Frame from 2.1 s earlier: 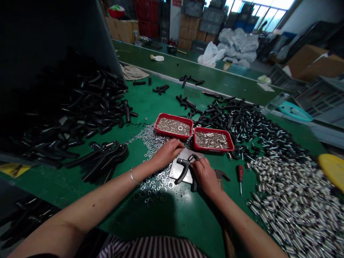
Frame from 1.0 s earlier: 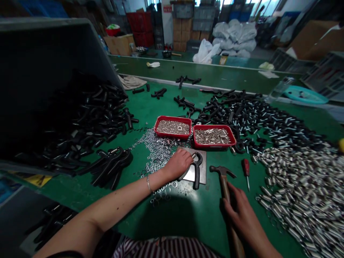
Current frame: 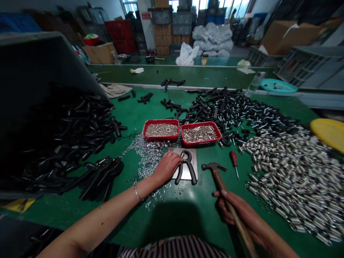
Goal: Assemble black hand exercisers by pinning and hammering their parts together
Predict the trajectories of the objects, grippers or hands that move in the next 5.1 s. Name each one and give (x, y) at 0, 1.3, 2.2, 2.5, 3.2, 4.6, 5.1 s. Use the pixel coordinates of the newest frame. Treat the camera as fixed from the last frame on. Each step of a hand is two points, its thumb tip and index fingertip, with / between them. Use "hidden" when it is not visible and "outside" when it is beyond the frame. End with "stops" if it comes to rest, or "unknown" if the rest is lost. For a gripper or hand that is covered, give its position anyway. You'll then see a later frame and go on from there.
black hand exerciser: (186, 166) (184, 171) (186, 170) (186, 170) (187, 171) (162, 177) (88, 175)
wooden-handled claw hammer: (224, 193) (218, 181) (218, 185) (218, 184) (214, 169) hidden (220, 173)
left hand: (181, 163)/(184, 161) (163, 151)/(163, 154) (185, 152)/(183, 154) (185, 153)/(184, 154) (186, 168)/(186, 162) (150, 178)/(150, 176) (80, 173)/(83, 177)
right hand: (222, 190)/(216, 194) (215, 181)/(214, 187) (216, 184)/(216, 193) (216, 183)/(215, 191) (214, 171)/(217, 179) unknown

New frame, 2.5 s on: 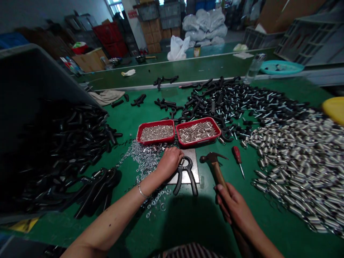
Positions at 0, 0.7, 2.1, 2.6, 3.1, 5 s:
black hand exerciser: (185, 173) (186, 174) (159, 185) (81, 192) (79, 196) hidden
wooden-handled claw hammer: (222, 185) (217, 168) hidden (228, 174) stops
stack of black hand exercisers: (99, 189) (99, 189) (99, 189) (99, 189) (97, 196) outside
left hand: (183, 155)/(182, 156) (184, 172)/(183, 165) (145, 189)/(146, 185) (71, 191)/(77, 194) (69, 194)/(91, 195) outside
right hand: (218, 186)/(219, 194) (213, 175)/(218, 183) unknown

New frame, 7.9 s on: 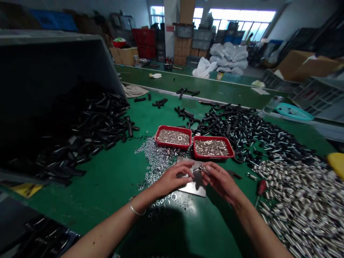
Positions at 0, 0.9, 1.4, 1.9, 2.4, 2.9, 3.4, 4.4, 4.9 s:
steel spring: (203, 169) (188, 176) (188, 185) (196, 186) (193, 185) (192, 185) (187, 183) (200, 182) (201, 180)
black plastic exerciser handle: hidden hidden hidden hidden hidden hidden hidden (121, 136) (187, 193)
left hand: (193, 181)/(194, 179) (176, 174)/(177, 172) (184, 182)/(184, 182) (191, 184)/(191, 184) (188, 184)/(187, 183) (184, 187)/(186, 186) (182, 197)/(187, 191) (130, 139)/(126, 131) (194, 183)/(193, 177)
right hand: (208, 166)/(204, 167) (185, 177)/(187, 178) (185, 188)/(190, 184) (194, 190)/(196, 184) (191, 189)/(194, 184) (189, 187)/(190, 184) (188, 186)/(184, 183) (199, 185)/(200, 180) (202, 183)/(203, 180)

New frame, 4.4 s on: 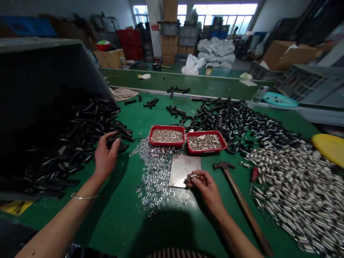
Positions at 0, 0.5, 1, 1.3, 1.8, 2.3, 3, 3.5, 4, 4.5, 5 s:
steel spring: (195, 176) (195, 173) (164, 168) (139, 160) (148, 162) (168, 159) (173, 162) (172, 159) (176, 163) stops
black plastic exerciser handle: (112, 139) (182, 187) (165, 188) (148, 179) (153, 177) (173, 171) (178, 174) (178, 179) (180, 182) (177, 186) (176, 182)
black-knobbed adjusting screw: hidden hidden hidden hidden hidden hidden hidden hidden (243, 145) (185, 173) (186, 175)
left hand: (122, 141)/(118, 134) (188, 177)/(188, 172) (173, 173)/(174, 176) (147, 159)/(149, 164) (154, 161)/(158, 165) (173, 159)/(175, 159) (180, 162)/(181, 162) (181, 160)/(180, 164) (185, 165)/(183, 168) (180, 164)/(181, 166) (181, 166)/(181, 166)
right hand: (194, 179)/(194, 174) (196, 176)/(197, 174) (212, 166)/(211, 167) (183, 163)/(181, 164) (169, 154)/(167, 156) (185, 162)/(181, 162) (182, 175)/(181, 171) (236, 160)/(231, 157) (245, 148)/(244, 146) (189, 177)/(188, 170) (190, 182)/(184, 177)

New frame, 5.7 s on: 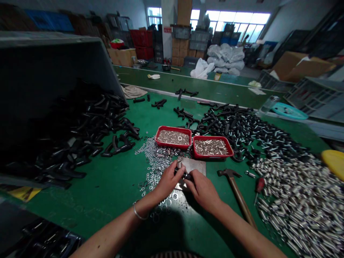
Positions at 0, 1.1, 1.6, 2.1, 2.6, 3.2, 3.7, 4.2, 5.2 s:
wooden-handled claw hammer: (240, 199) (240, 199) (240, 199) (241, 200) (234, 201) (231, 198) (235, 192) (238, 192) (238, 192)
steel spring: (179, 164) (184, 166) (192, 164) (200, 175) (200, 175) (200, 175) (200, 175) (202, 166) (197, 164)
black plastic exerciser handle: (181, 179) (187, 185) (190, 181) (189, 175) (189, 175) (191, 176) (192, 176) (194, 173) (188, 181)
black-knobbed adjusting screw: (188, 177) (190, 176) (192, 179) (193, 182) (193, 182) (193, 182) (193, 182) (201, 180) hidden
small metal pin: hidden hidden hidden hidden (206, 148) (193, 169) (194, 173) hidden hidden
left hand: (183, 167)/(183, 170) (190, 167)/(189, 167) (195, 170)/(194, 170) (203, 148)/(202, 149) (205, 151)/(205, 153) (193, 165)/(192, 168) (197, 185)/(197, 160) (200, 184)/(190, 160) (131, 118)/(129, 119)
right hand: (185, 180)/(188, 181) (194, 173)/(192, 181) (194, 178)/(196, 186) (239, 201)/(235, 194) (229, 186)/(222, 184) (226, 187)/(220, 186) (229, 194)/(221, 182) (210, 179)/(203, 179) (197, 164)/(195, 166)

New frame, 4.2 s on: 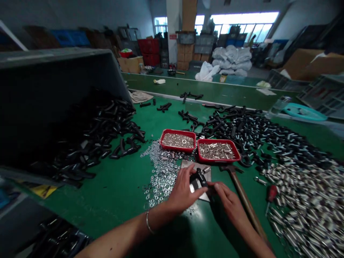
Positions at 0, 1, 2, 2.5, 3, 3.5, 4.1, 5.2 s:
steel spring: (206, 171) (201, 168) (205, 176) (207, 179) hidden hidden hidden hidden
black plastic exerciser handle: (197, 177) (192, 186) (203, 201) (201, 200) (193, 198) (194, 192) stops
black hooked exerciser handle: hidden (133, 128) (196, 179) (194, 180) (196, 177) (188, 179) stops
black-knobbed adjusting screw: (205, 185) hidden hidden hidden hidden (205, 194) stops
left hand: (203, 189)/(194, 164) (137, 122)/(134, 122) (199, 178)/(198, 182) (201, 184)/(196, 181) (205, 191)/(197, 176) (207, 150)/(205, 153) (209, 153)/(206, 152) (181, 164)/(180, 163)
right hand: (214, 184)/(207, 184) (201, 168)/(199, 170) (204, 180)/(205, 183) (204, 183)/(203, 188) (203, 178)/(203, 180) (214, 153)/(215, 152) (217, 149)/(215, 149) (209, 174)/(206, 175)

